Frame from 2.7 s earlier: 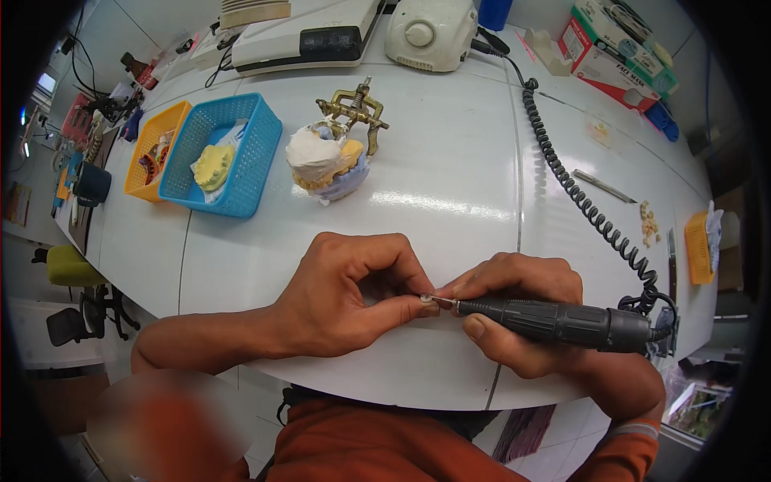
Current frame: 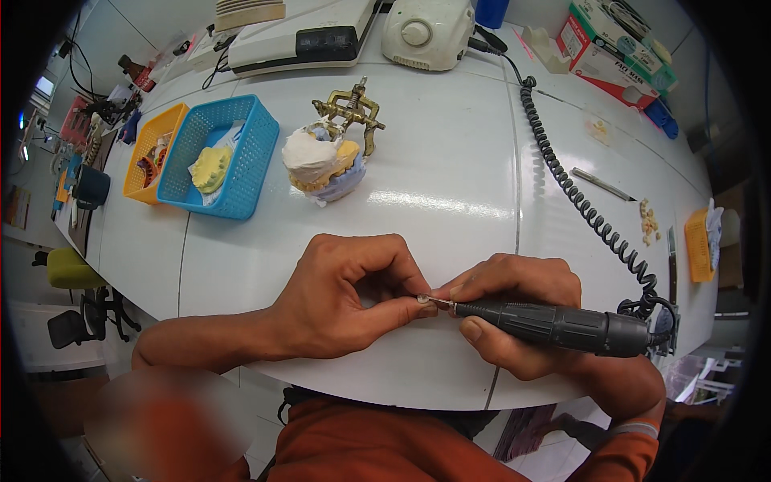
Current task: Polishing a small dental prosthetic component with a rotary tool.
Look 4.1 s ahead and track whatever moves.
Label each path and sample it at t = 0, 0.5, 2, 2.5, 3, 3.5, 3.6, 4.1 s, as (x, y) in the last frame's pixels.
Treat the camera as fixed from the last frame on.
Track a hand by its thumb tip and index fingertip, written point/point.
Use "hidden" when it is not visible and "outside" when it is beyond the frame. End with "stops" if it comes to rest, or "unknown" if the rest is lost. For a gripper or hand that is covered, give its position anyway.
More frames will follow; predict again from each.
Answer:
dark gray rotary handpiece: (554, 327) (553, 312) (550, 241) (563, 213) (579, 235) (577, 254) (576, 259) (563, 304)
small ivory prosthetic tooth: (423, 299) (420, 288) hidden (403, 237) (414, 243) (417, 255) (417, 267) (421, 282)
left hand: (418, 310)/(409, 298) (411, 299)/(408, 287) (309, 225)/(320, 224) (397, 237)/(392, 229) (411, 245)/(423, 232) (414, 267)/(424, 256) (416, 279)/(422, 259) (416, 297)/(420, 275)
right hand: (464, 322)/(458, 294) (469, 312)/(464, 283) (473, 249)/(455, 232) (496, 189)/(479, 185) (520, 225)/(497, 209) (513, 255)/(495, 228) (512, 260)/(494, 233) (480, 308)/(471, 275)

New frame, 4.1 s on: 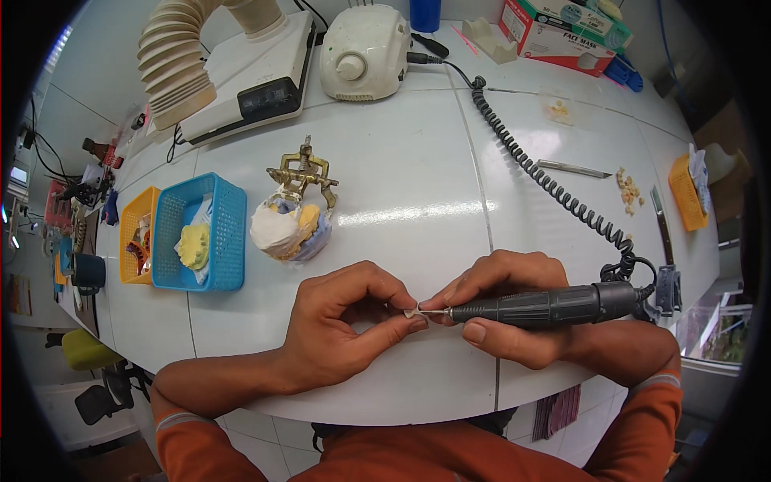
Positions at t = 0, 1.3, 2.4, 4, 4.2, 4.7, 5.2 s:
small ivory prosthetic tooth: (410, 312) (420, 320) stops

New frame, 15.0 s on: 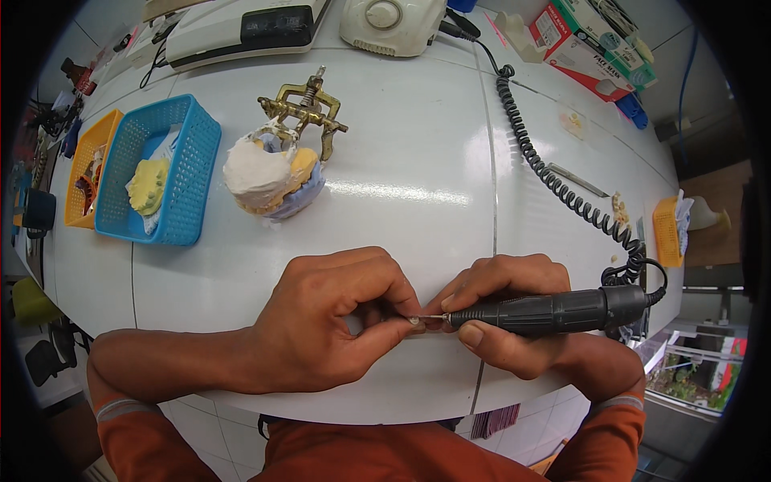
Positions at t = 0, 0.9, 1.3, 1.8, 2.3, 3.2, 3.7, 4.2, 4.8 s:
dark gray rotary handpiece: (548, 312) (549, 312) (549, 314) (575, 229) (568, 220) (575, 221) (568, 231) (559, 273) (557, 287)
small ivory prosthetic tooth: hidden (410, 314) (413, 314) (385, 290) hidden hidden (362, 268) (375, 269) (377, 274)
right hand: (457, 329)/(450, 308) (466, 327)/(452, 305) (466, 329)/(453, 306) (532, 225)/(498, 213) (513, 224)/(480, 212) (518, 215)/(492, 214) (515, 228)/(484, 215) (494, 289)/(471, 261) (486, 307)/(463, 270)

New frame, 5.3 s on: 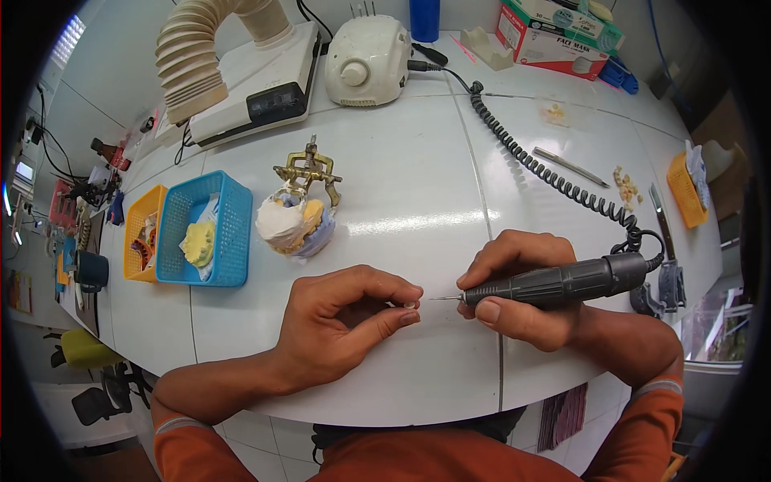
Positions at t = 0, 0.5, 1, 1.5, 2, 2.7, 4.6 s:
dark gray rotary handpiece: (557, 286) (554, 293) (547, 294) (546, 304) (542, 307) (542, 315) (539, 322)
small ivory prosthetic tooth: (411, 305) (412, 308) (418, 313) (416, 315) stops
left hand: (404, 318)/(410, 296) (404, 319)/(405, 302) (409, 325)/(411, 310) (408, 327)/(408, 313) (407, 327)/(405, 317) stops
right hand: (481, 310)/(467, 284) (474, 318)/(464, 292) (466, 320)/(458, 299) (459, 325)/(450, 305) (456, 327)/(448, 307) (457, 329)/(449, 309) (449, 332)/(442, 313)

